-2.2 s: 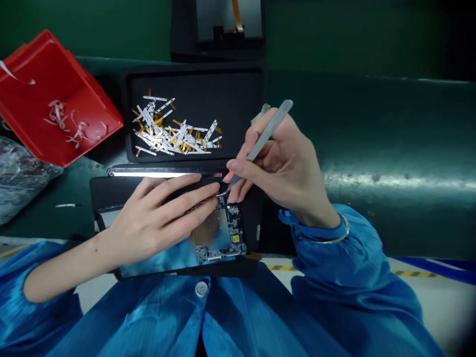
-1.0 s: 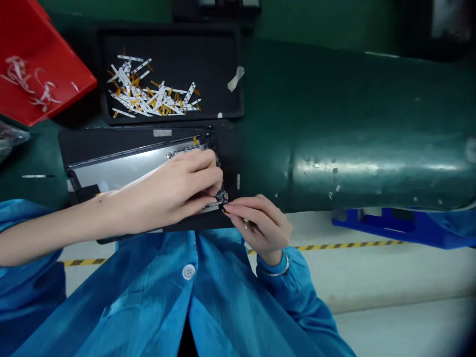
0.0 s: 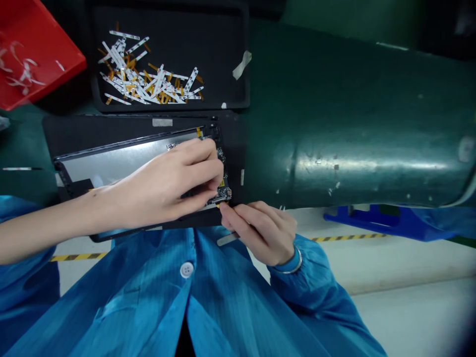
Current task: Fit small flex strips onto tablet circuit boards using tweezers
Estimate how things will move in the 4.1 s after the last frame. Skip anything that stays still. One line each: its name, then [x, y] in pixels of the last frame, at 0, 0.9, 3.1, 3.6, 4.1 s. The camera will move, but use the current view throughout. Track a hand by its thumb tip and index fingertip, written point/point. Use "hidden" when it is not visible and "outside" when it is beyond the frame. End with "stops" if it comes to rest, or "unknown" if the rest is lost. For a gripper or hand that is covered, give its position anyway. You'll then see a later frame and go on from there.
metal tweezers: [238, 235] [231, 226] hidden outside hidden
tablet assembly on black foam tray: [141, 177] [138, 177] outside outside outside
tablet assembly on black foam tray: hidden hidden [158, 134] [158, 134] [78, 136]
left hand: [216, 187]/[213, 195] [216, 193]/[214, 201] outside unknown
right hand: [229, 211]/[219, 218] [223, 209]/[216, 208] outside unknown

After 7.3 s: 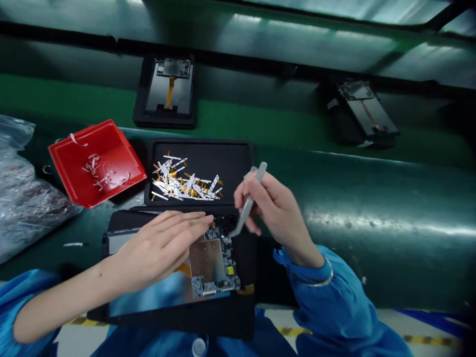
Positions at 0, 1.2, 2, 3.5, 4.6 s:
metal tweezers: [248, 201] [247, 194] [251, 198] [252, 341] [246, 333]
tablet assembly on black foam tray: [177, 268] [178, 267] [179, 265] [170, 261] [170, 258]
left hand: [191, 241]/[210, 228] [196, 246]/[211, 236] [198, 248]/[212, 234] [224, 279]/[223, 286] [225, 280]/[225, 290]
right hand: [247, 179]/[249, 196] [226, 200]/[244, 193] [225, 205]/[239, 198] [241, 310]/[234, 302] [241, 309]/[233, 299]

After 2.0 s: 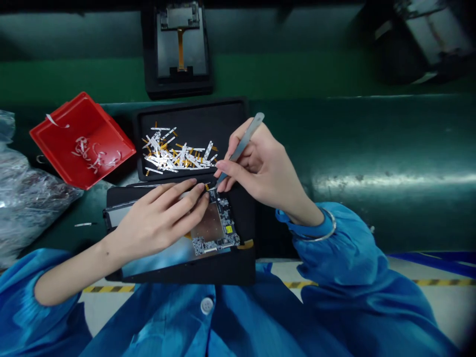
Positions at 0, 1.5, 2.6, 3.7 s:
metal tweezers: [238, 152] [251, 286] [245, 280] [240, 270]
tablet assembly on black foam tray: [178, 231] [171, 231] [170, 228] [170, 226]
left hand: [191, 212]/[206, 199] [221, 238]/[221, 244] [223, 239]/[223, 247] [223, 236]/[224, 247]
right hand: [210, 163]/[226, 155] [240, 262]/[234, 257] [240, 261]/[233, 255] [234, 253]/[230, 253]

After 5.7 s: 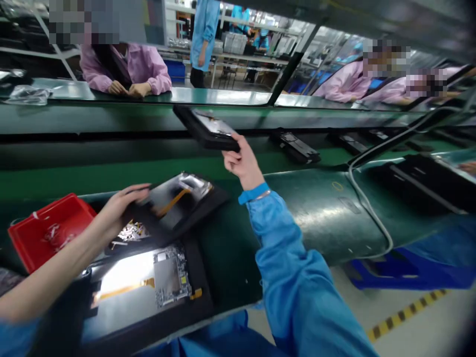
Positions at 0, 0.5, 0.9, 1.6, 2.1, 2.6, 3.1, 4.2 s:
metal tweezers: hidden hidden hidden [173, 212] [161, 219] hidden hidden hidden
tablet assembly on black foam tray: [177, 203] [193, 181] [207, 163] stops
tablet assembly on black foam tray: [138, 290] [138, 290] [134, 282] [136, 305] [136, 305] [136, 305] [136, 305] [140, 302]
tablet assembly on black foam tray: [208, 127] [212, 151] hidden hidden hidden hidden hidden hidden
white flex strip with orange tab: hidden hidden hidden [158, 219] [153, 220] [153, 239] [157, 251] [165, 237]
left hand: [155, 189]/[153, 186] [164, 137]/[194, 151] [133, 206]/[130, 224] [151, 220]/[151, 226] [142, 228]/[143, 237] [109, 243]/[106, 253] [125, 250]/[130, 247] [151, 256]/[163, 244]
right hand: [231, 136]/[231, 141] [228, 178]/[241, 179] unknown

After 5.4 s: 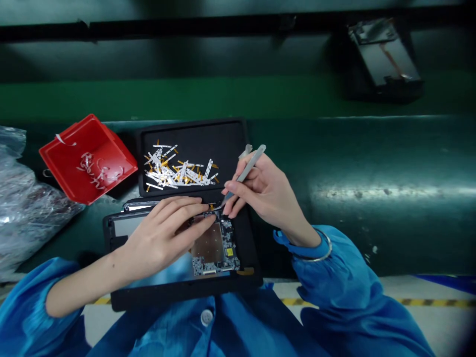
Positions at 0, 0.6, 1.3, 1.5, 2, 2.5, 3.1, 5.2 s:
metal tweezers: [243, 176] [245, 176] [326, 231] [304, 281] [287, 291] [247, 311] [241, 312] [416, 232]
tablet assembly on black foam tray: [181, 250] [182, 249] [180, 249] [177, 249] [177, 261] [174, 258] [172, 257] [262, 139]
left hand: [194, 227]/[213, 220] [194, 230]/[209, 218] [190, 235]/[212, 220] [220, 259]/[216, 240] [227, 264]/[223, 264] [224, 261]/[222, 264] [224, 261]/[221, 266] [214, 113]/[205, 127]
right hand: [224, 183]/[242, 176] [223, 186]/[240, 176] [335, 195]/[318, 225] [273, 268]/[275, 272] [244, 276]/[260, 282] [239, 283]/[233, 282] [234, 279]/[232, 288] [387, 218]/[377, 228]

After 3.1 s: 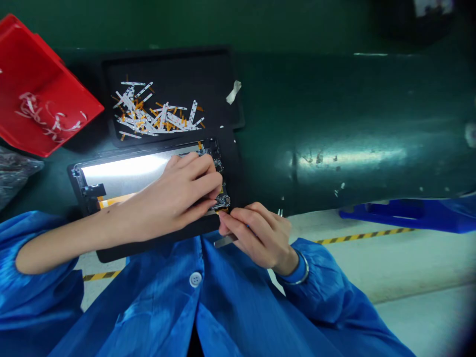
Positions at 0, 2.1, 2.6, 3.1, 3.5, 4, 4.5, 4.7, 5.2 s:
metal tweezers: [231, 239] [386, 143] [287, 132] [253, 104] [207, 67] [218, 97] hidden hidden hidden
tablet assembly on black foam tray: [155, 193] [256, 5] outside stops
white flex strip with orange tab: hidden hidden hidden [189, 117] [170, 87] [173, 112] [191, 141] [188, 145] [192, 140]
left hand: [213, 197]/[210, 203] outside/[180, 21] [205, 65]/[209, 77] [135, 130]/[139, 141] [188, 129]/[178, 128] [181, 135]/[186, 148] [15, 91]/[38, 116] [116, 115]/[123, 112] [176, 156]/[189, 145]
right hand: [223, 213]/[221, 222] [365, 133]/[352, 149] [264, 134]/[259, 138] [196, 122]/[195, 123] [171, 77]/[187, 90] [173, 125]/[178, 127] [204, 137]/[198, 142] [203, 140]/[195, 146] [210, 144]/[197, 148]

